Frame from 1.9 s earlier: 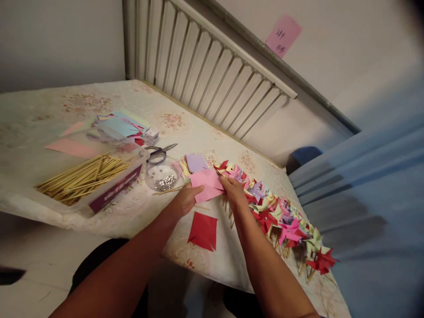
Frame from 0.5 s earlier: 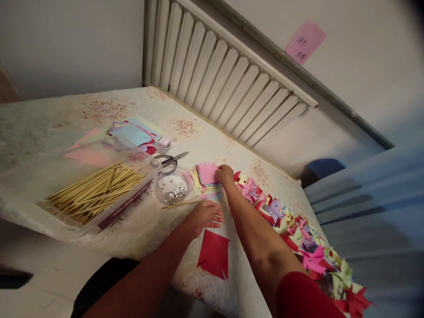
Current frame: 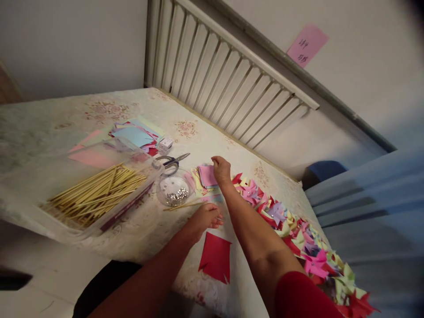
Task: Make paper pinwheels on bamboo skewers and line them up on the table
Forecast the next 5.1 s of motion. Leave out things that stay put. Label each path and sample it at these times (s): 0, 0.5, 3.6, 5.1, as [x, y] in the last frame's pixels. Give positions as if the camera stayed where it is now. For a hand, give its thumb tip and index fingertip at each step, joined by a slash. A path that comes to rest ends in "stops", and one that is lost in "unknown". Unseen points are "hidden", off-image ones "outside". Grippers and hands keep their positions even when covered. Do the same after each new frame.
right hand: [216, 161]/[210, 158] [199, 170]/[197, 166] [229, 207]/[220, 208] [213, 282]/[225, 250]

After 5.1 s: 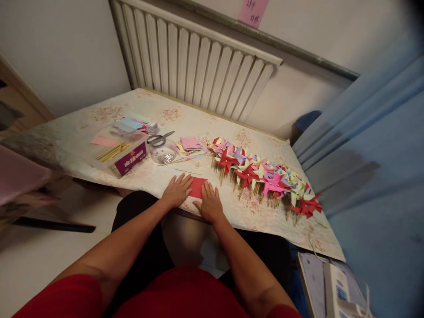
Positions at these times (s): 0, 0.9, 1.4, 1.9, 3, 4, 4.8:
left hand: [191, 189]/[194, 180] [183, 187]/[187, 178] [202, 189]/[202, 180] stops
right hand: [194, 202]/[202, 186] [201, 215]/[207, 198] [201, 215]/[206, 198] [202, 215]/[206, 199] [202, 215]/[206, 199] [199, 205]/[191, 208] unknown

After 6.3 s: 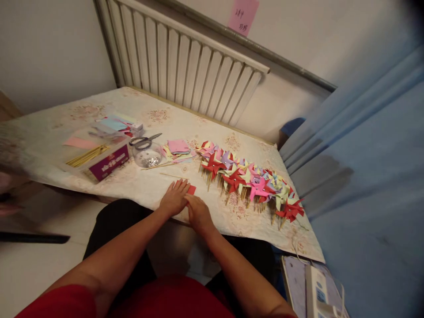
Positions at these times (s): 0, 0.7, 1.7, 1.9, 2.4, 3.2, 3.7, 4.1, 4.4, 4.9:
red paper square with corner slits: [190, 190] [190, 190] [190, 190] [190, 190] [183, 193] [185, 192] [186, 197] [183, 201] stops
left hand: [187, 196]/[190, 185] [185, 198]/[188, 187] [166, 203]/[170, 195] [175, 204]/[178, 197] [188, 208]/[189, 200] [186, 200]/[187, 201] [183, 205]/[186, 206] [168, 199]/[169, 195] [168, 197]/[169, 196] [175, 197]/[172, 195]
right hand: [186, 206]/[180, 198] [193, 203]/[189, 192] [202, 203]/[195, 199] [202, 203]/[195, 200] [202, 202]/[195, 201] [202, 203]/[196, 200] [204, 198]/[199, 193] [202, 197]/[198, 193] stops

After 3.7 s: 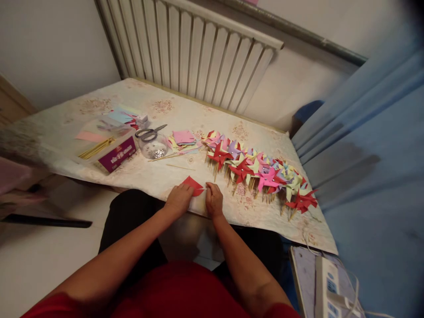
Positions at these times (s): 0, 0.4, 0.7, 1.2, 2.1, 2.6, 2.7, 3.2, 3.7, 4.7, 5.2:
red paper square with corner slits: [192, 187] [190, 191] [190, 191] [190, 191] [185, 182] [187, 179] [188, 178] [190, 166] [188, 155] [186, 158] [192, 160]
left hand: [189, 195]/[192, 196] [175, 190]/[176, 185] [175, 188]/[176, 186] [181, 187]/[178, 185] [177, 183]/[175, 183] [181, 188]/[182, 181] [183, 188]/[185, 180] [187, 173]/[188, 167] [184, 161]/[186, 156] [182, 160]/[184, 158] [181, 160]/[185, 158]
right hand: [210, 188]/[205, 184] [208, 187]/[204, 183] [206, 187]/[204, 184] [206, 187]/[204, 184] [205, 188]/[205, 184] [205, 188]/[204, 184] [205, 188]/[204, 184] [205, 189]/[204, 185] [203, 187]/[201, 185] [190, 172]/[187, 167] [184, 164]/[185, 161]

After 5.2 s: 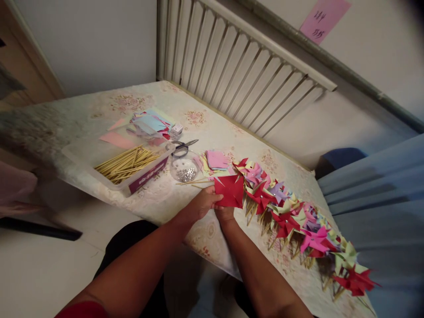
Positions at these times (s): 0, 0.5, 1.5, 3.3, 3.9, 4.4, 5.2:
red paper square with corner slits: [229, 192] [227, 191] [228, 202] [231, 198] [231, 199] [231, 199] [238, 210]
left hand: [227, 197]/[227, 192] [226, 195]/[224, 190] [228, 205]/[230, 202] [232, 201]/[231, 198] [233, 205]/[230, 206] [232, 206]/[229, 207] [237, 216]/[239, 212]
right hand: [215, 192]/[215, 188] [228, 197]/[224, 195] [237, 209]/[234, 212] [234, 210]/[230, 208] [234, 208]/[231, 210] [234, 208]/[231, 211] [247, 203]/[249, 196]

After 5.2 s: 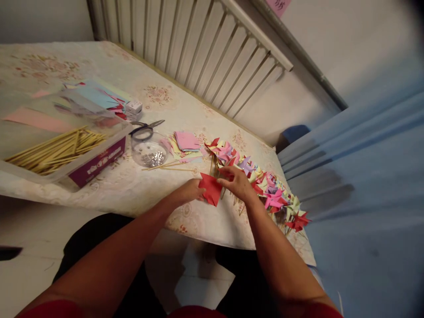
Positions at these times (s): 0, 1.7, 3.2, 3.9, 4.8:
red paper square with corner slits: [210, 188] [205, 177] [205, 175] [205, 175] [208, 186]
left hand: [209, 193]/[211, 190] [207, 179]/[207, 179] [206, 179]/[206, 181] [207, 180]/[205, 184] [208, 188]/[209, 190]

